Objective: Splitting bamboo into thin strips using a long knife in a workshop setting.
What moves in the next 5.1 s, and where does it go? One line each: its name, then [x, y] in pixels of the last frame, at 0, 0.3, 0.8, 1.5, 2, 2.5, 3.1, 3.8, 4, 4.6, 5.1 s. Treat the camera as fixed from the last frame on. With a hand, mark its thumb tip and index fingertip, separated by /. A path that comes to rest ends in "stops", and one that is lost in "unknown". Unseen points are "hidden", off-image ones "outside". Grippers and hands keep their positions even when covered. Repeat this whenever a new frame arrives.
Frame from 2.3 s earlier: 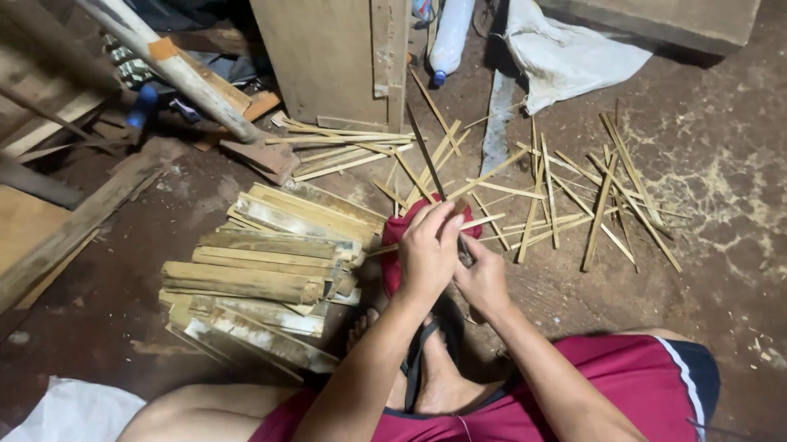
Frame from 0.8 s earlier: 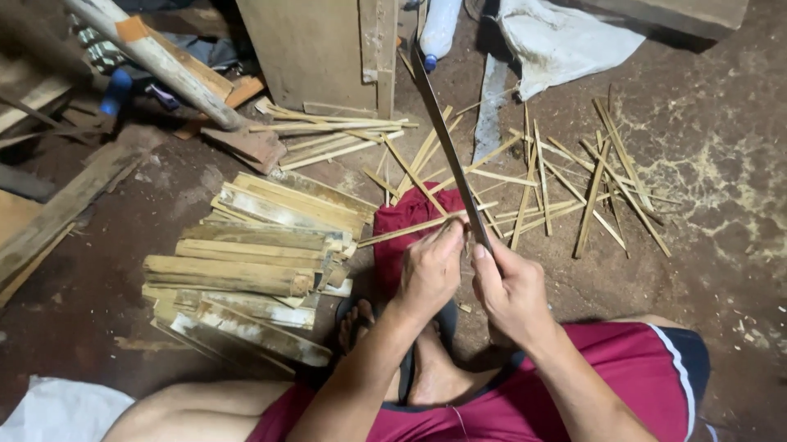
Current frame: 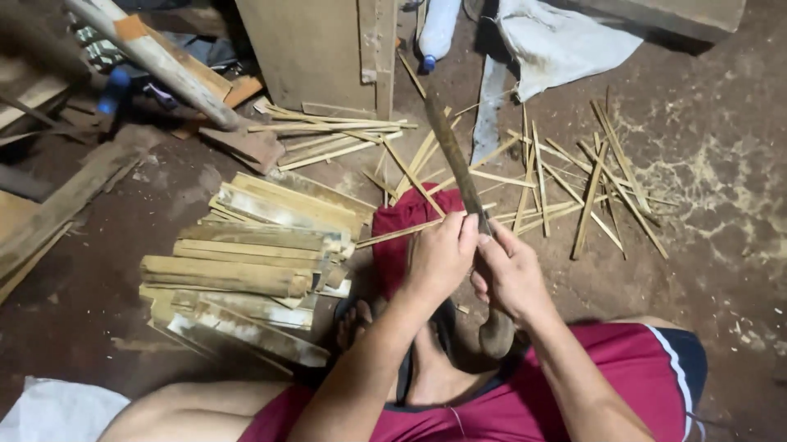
long knife with wooden handle: [470, 203] [532, 185] [540, 185] [490, 199] [472, 218] [467, 199] [466, 215] [599, 198] [632, 195] [445, 216] [444, 214]
narrow bamboo strip: [475, 233] [480, 228] [487, 229] [465, 231] [465, 238] [462, 236] [471, 242] [414, 228] [406, 229] [406, 251] [410, 295]
thin pale bamboo strip: hidden [420, 234] [317, 193] hidden hidden hidden hidden hidden hidden hidden hidden
thin bamboo strip: hidden hidden hidden hidden hidden hidden hidden [509, 227] [544, 218] [565, 228] [565, 228]
left hand: [475, 222]/[466, 232] [388, 235]/[397, 250] [238, 215]/[249, 223] [463, 234]/[463, 212] [451, 245]/[457, 228] [448, 244]/[460, 229] [489, 222]/[440, 192] [407, 195]/[414, 224] [388, 197]/[399, 207] [395, 208]/[397, 192] [410, 237]/[407, 219]
right hand: [483, 237]/[479, 216] [528, 211]/[534, 208] [537, 214]/[531, 224] [502, 231]/[479, 251] [485, 237]/[473, 265] [476, 249]/[459, 241] [476, 239]/[460, 244] [592, 214]/[577, 218] [626, 192]/[619, 210] [444, 253]/[451, 219] [458, 224]/[457, 236]

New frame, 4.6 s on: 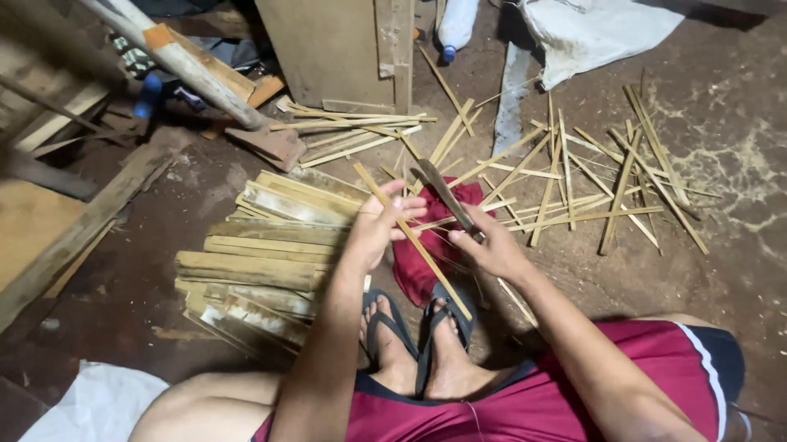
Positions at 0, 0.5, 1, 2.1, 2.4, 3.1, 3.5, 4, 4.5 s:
long knife with wooden handle: [450, 203] [447, 201] [456, 217] [450, 217] [462, 224] [455, 215] [422, 246] [403, 230] [463, 203]
narrow bamboo strip: [412, 239] [418, 283] [427, 261] [388, 224] [366, 208] [356, 156] stops
wide bamboo slat: hidden hidden hidden [260, 236] [260, 236] [260, 236] [260, 236] [262, 232] [352, 185]
left hand: [397, 198]/[399, 181] [414, 226]/[412, 207] [406, 210]/[403, 203] [369, 212]/[368, 218] [346, 198]/[345, 206] [348, 221]/[331, 221] [306, 195]/[288, 213] [278, 210]/[264, 215] [361, 192]/[351, 184]
right hand: [450, 240]/[457, 206] [462, 210]/[462, 223] [471, 213]/[490, 205] [489, 228]/[488, 238] [502, 263]/[506, 259] [452, 246]/[459, 257] [423, 266]/[430, 265] [414, 265]/[416, 264] [464, 244]/[470, 256]

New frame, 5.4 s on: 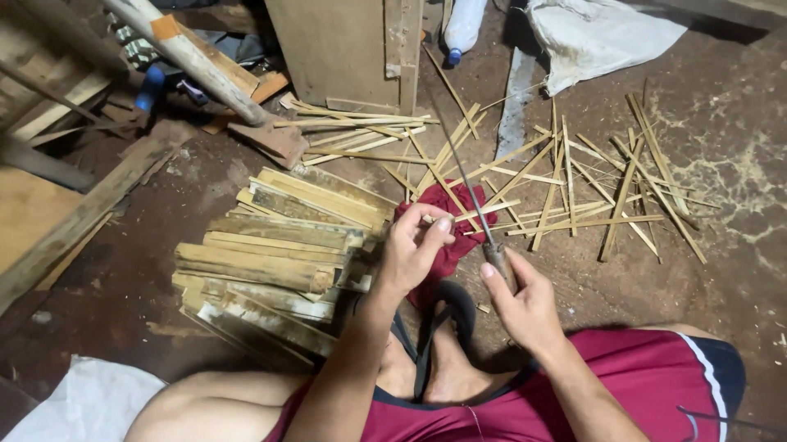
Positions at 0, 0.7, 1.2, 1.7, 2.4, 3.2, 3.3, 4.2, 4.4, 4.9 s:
long knife with wooden handle: [480, 215] [458, 219] [452, 224] [452, 220] [490, 224] [446, 218] [449, 221] [472, 215] [477, 223] [459, 218]
wide bamboo slat: [437, 225] [444, 225] [447, 223] [447, 228] [445, 232] [437, 226] [437, 226] [452, 224] stops
left hand: [448, 224]/[447, 220] [430, 160]/[408, 135] [438, 202]/[435, 215] [454, 222]/[449, 215] [445, 220]/[444, 218] [442, 218]/[436, 218] [436, 215]/[428, 211] [463, 220]/[464, 219] [457, 224]/[460, 228] [457, 227]/[459, 228]
right hand: [485, 274]/[487, 255] [459, 273]/[463, 258] [456, 269]/[464, 274] [457, 268]/[464, 273] [488, 273]/[491, 255] [458, 282]/[464, 262] [459, 284]/[464, 266] [477, 273]/[483, 283] [476, 274]/[482, 269] [467, 279]/[476, 265]

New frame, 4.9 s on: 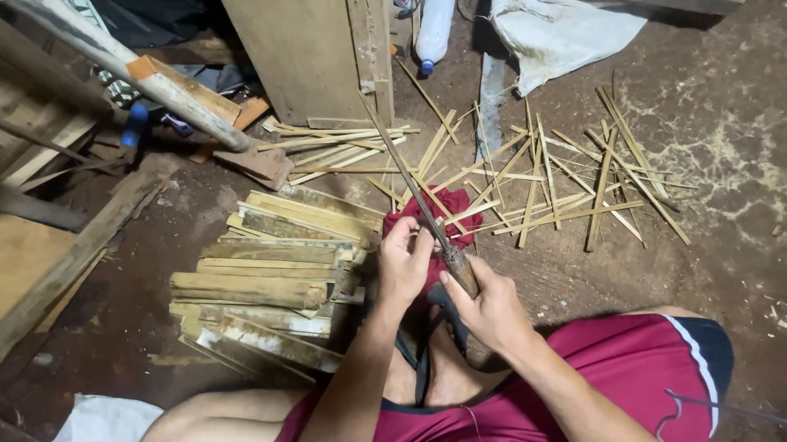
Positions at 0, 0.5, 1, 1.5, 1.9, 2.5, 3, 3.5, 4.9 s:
long knife with wooden handle: [430, 221] [437, 226] [449, 232] [484, 215] [457, 254] [465, 223] [423, 218] [422, 222] [458, 217]
wide bamboo slat: [427, 233] [428, 235] [441, 222] [440, 220] [420, 215] [421, 222] [414, 230] [414, 233] [435, 234]
left hand: [429, 230]/[432, 231] [421, 106]/[419, 84] [449, 210]/[456, 202] [437, 208]/[445, 193] [402, 178]/[404, 166] [422, 201]/[411, 190] [423, 231]/[423, 237] [424, 232]/[425, 241] [432, 228]/[433, 220]
right hand: [443, 279]/[450, 264] [448, 284]/[452, 289] [451, 266]/[461, 271] [479, 250]/[489, 257] [458, 284]/[471, 299] [471, 268]/[471, 270] [436, 275]/[443, 247] [434, 275]/[443, 250] [457, 260]/[461, 256]

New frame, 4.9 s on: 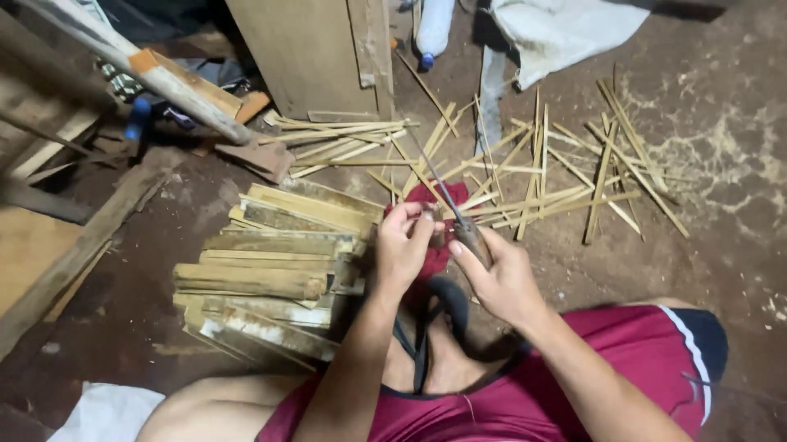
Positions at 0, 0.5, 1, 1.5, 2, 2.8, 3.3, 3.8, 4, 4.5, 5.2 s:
long knife with wooden handle: [453, 206] [433, 213] [442, 214] [440, 215] [507, 203] [416, 211] [425, 219] [434, 214] [439, 212] [422, 212] [433, 214]
wide bamboo slat: [430, 223] [424, 221] [435, 226] [438, 207] [409, 203] [407, 222] [423, 229] [427, 219] [425, 220] [415, 218] [432, 224]
left hand: [428, 217]/[429, 210] [434, 221]/[434, 221] [422, 91]/[419, 57] [457, 198]/[463, 195] [421, 193]/[411, 194] [420, 219]/[418, 223] [378, 143]/[364, 129] [432, 210]/[431, 209] [425, 210]/[430, 209] [424, 217]/[427, 216] [410, 151]/[390, 135]
right hand: [451, 248]/[455, 245] [440, 263]/[448, 240] [449, 260]/[455, 270] [445, 259]/[455, 260] [501, 225]/[505, 242] [434, 265]/[441, 240] [447, 272]/[458, 276] [448, 263]/[455, 263] [448, 263]/[451, 270] [435, 267]/[441, 246] [442, 271]/[452, 273]

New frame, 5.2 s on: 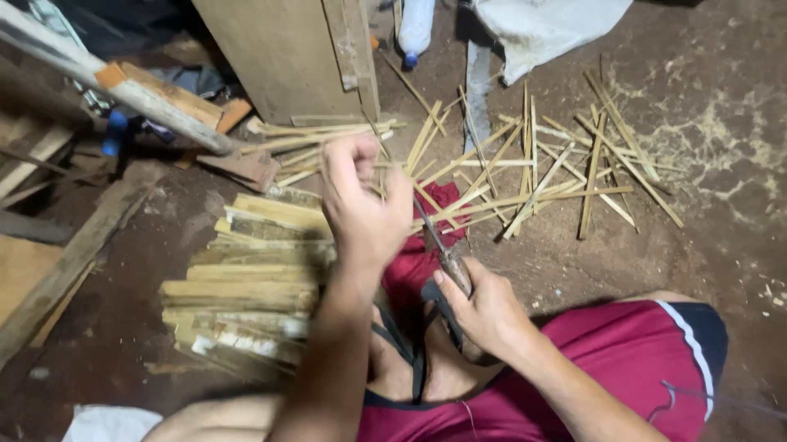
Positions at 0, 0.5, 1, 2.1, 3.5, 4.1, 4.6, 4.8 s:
long knife with wooden handle: [427, 221] [427, 241] [481, 208] [412, 230] [436, 215] [430, 223] [426, 218] [433, 222]
wide bamboo slat: [427, 231] [421, 228] [400, 231] [410, 230] [424, 235] stops
left hand: [397, 161]/[375, 146] [420, 210]/[426, 212] [400, 221]/[402, 218] [373, 184]/[350, 158] [427, 241]/[429, 227] [426, 252]/[432, 243] [424, 247]/[434, 243] [409, 252]/[417, 233]
right hand: [438, 279]/[449, 280] [437, 278]/[447, 285] [478, 250]/[483, 260] [429, 287]/[439, 294] [458, 241]/[439, 238] [450, 237]/[438, 264] [441, 255]/[426, 232] [445, 247]/[429, 245]

